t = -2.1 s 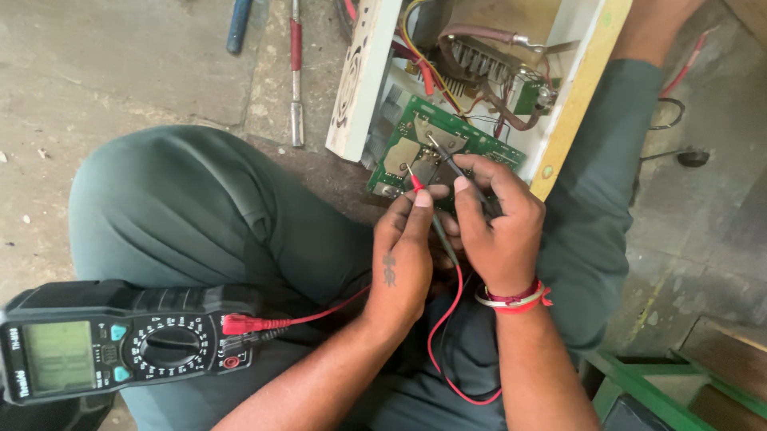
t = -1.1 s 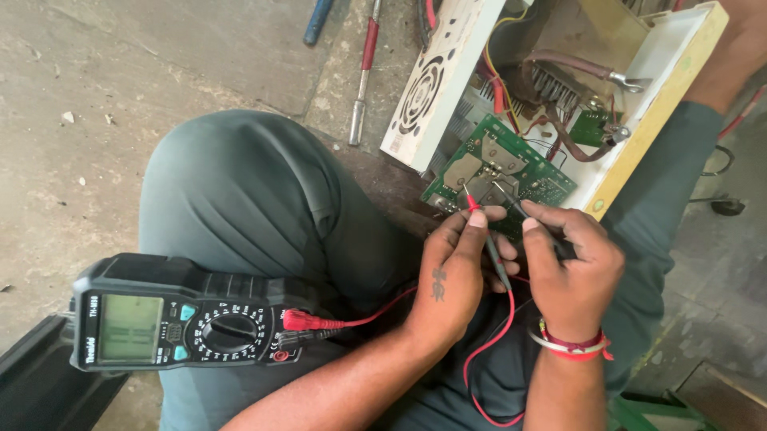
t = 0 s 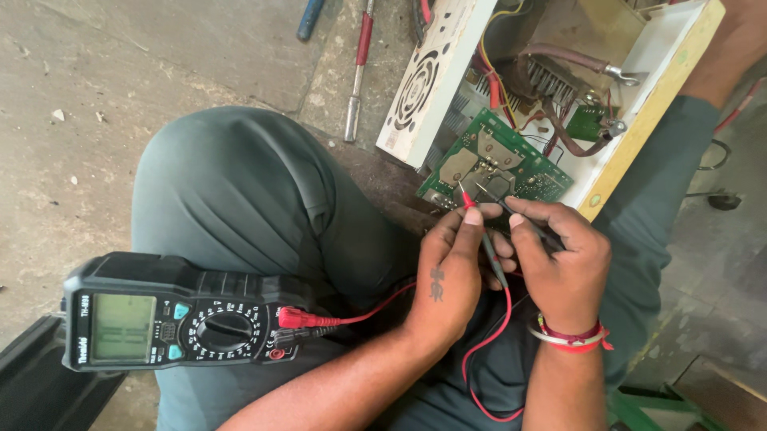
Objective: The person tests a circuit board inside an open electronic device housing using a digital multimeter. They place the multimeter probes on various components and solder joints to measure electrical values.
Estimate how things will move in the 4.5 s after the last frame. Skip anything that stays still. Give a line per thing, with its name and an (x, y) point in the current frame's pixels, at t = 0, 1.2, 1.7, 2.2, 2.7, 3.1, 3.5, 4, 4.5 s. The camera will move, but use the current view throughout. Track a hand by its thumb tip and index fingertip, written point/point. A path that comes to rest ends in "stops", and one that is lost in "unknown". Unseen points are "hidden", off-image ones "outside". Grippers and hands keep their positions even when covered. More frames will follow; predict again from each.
red multimeter probe: (483, 235) (481, 231) (487, 239) (484, 231) (489, 228) (502, 241) (480, 272) (509, 227) (461, 233)
black multimeter probe: (521, 218) (521, 221) (532, 243) (529, 239) (575, 233) (680, 277) outside (677, 243) (617, 198)
green circuit board: (494, 171) (494, 171) (494, 171) (494, 171) (494, 182) (549, 202) (554, 219) (554, 219) (543, 204)
left hand: (473, 213)/(501, 215) (469, 209)/(497, 211) (476, 214)/(501, 218) (465, 206)/(498, 208) (487, 206)/(498, 211) (504, 224)/(520, 182) (515, 282)/(520, 231) (529, 235)/(523, 204) (477, 231)/(487, 206)
right hand: (518, 219)/(519, 201) (514, 220)/(515, 202) (517, 232)/(519, 220) (517, 241)/(519, 222) (568, 213)/(565, 202) (680, 249)/(681, 234) outside (667, 242)/(645, 213) (608, 194)/(592, 170)

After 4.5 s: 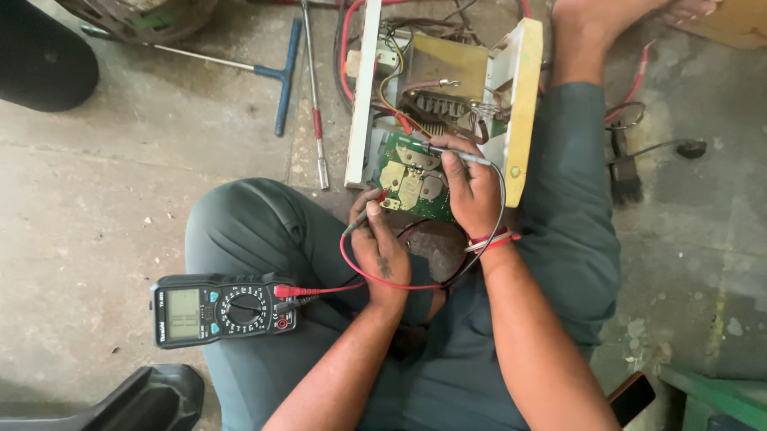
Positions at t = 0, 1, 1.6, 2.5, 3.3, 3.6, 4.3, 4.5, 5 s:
red multimeter probe: (367, 212) (363, 203) (380, 198) (395, 202) (394, 206) (378, 196) (356, 208) stops
black multimeter probe: (458, 153) (435, 167) (420, 175) (432, 176) (431, 175) (444, 169) (433, 171) (433, 173) (427, 175)
green circuit board: (422, 177) (409, 177) (397, 180) (397, 181) (397, 181) (406, 180) (415, 187) stops
right hand: (445, 152)/(437, 144) (418, 165)/(418, 156) (403, 174)/(403, 161) (403, 172)/(408, 161) (403, 172)/(408, 161) (414, 163)/(414, 155) (409, 171)/(412, 161) (408, 173)/(410, 163) (406, 176)/(408, 166)

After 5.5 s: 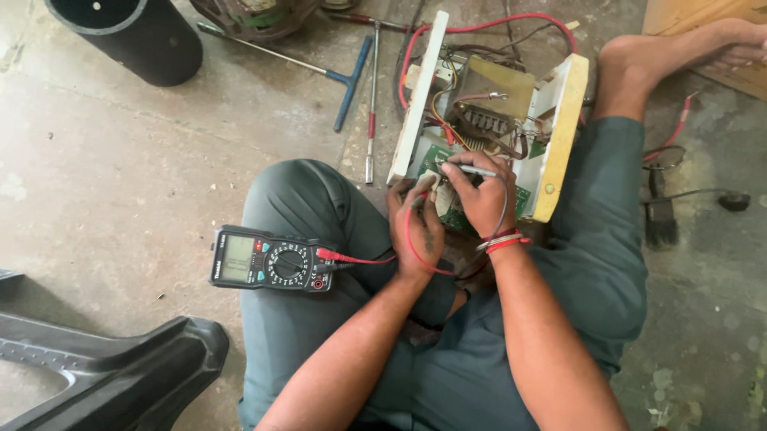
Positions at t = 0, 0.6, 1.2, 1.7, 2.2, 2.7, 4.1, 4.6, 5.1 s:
black multimeter probe: (471, 169) (465, 171) (467, 162) (466, 166) (468, 165) (460, 165) (460, 164) (464, 162) (512, 164)
right hand: (444, 166)/(452, 163) (443, 168)/(451, 164) (441, 158)/(451, 162) (442, 165)/(449, 159) (441, 162)/(450, 161) (436, 163)/(447, 159) (435, 162)/(446, 159) (439, 156)/(448, 156) (487, 160)/(487, 166)

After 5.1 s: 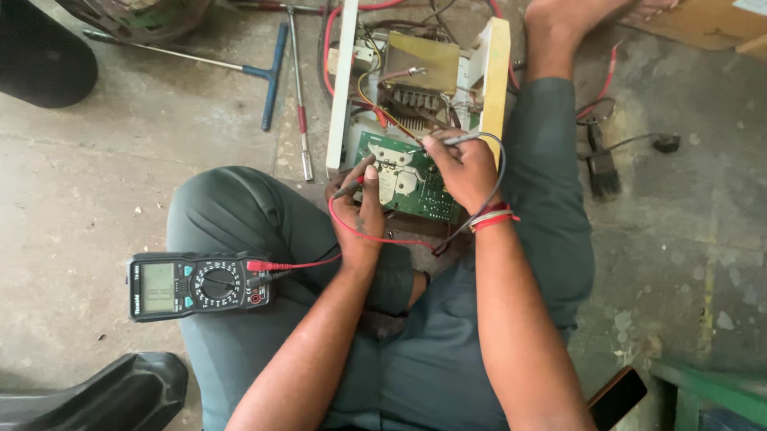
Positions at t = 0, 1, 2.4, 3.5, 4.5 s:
red multimeter probe: (349, 188) (337, 180) (347, 172) (374, 168) (376, 173)
black multimeter probe: (453, 140) (440, 144) (430, 152) stops
green circuit board: (409, 178) (409, 173) (402, 168) (395, 169) (389, 168)
right hand: (427, 140)/(430, 146) (418, 147)/(427, 144) (407, 149)/(421, 148) (399, 154)/(412, 154) (398, 155)/(414, 157)

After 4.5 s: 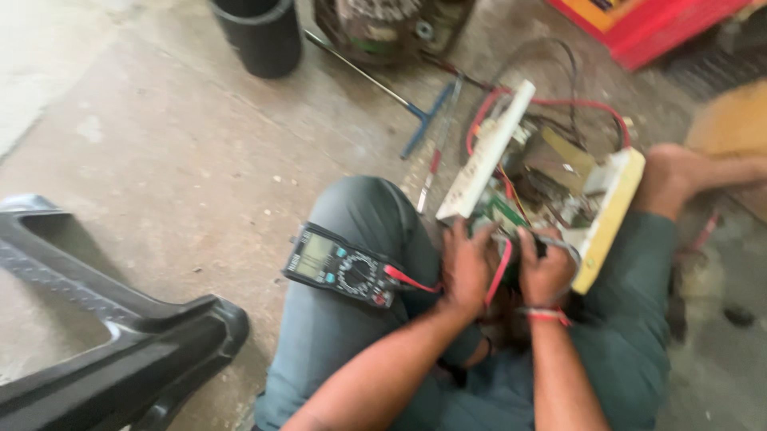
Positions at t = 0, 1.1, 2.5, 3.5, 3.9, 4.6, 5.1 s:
right hand: (521, 229)/(531, 236) (536, 238)/(540, 244) (529, 238)/(538, 242) stops

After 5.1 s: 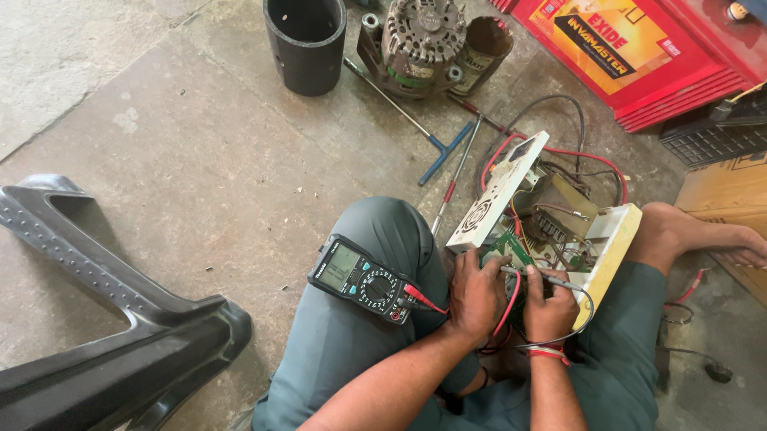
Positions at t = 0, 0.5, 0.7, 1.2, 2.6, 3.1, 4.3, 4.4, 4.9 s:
black multimeter probe: (551, 279) (550, 278) (551, 278) (551, 279) (561, 286) (549, 278) (552, 281) (550, 280) (552, 296)
green circuit board: (512, 268) (511, 267) (512, 267) (513, 267) (522, 282) (514, 278) (512, 278) (510, 278) (516, 285)
right hand: (531, 267)/(539, 274) (530, 267)/(538, 273) (531, 267)/(538, 273) (530, 266)/(538, 273) (543, 275)/(548, 278) (534, 273)/(539, 274) (532, 274)/(538, 274) (529, 276)/(536, 274) (538, 286)/(543, 280)

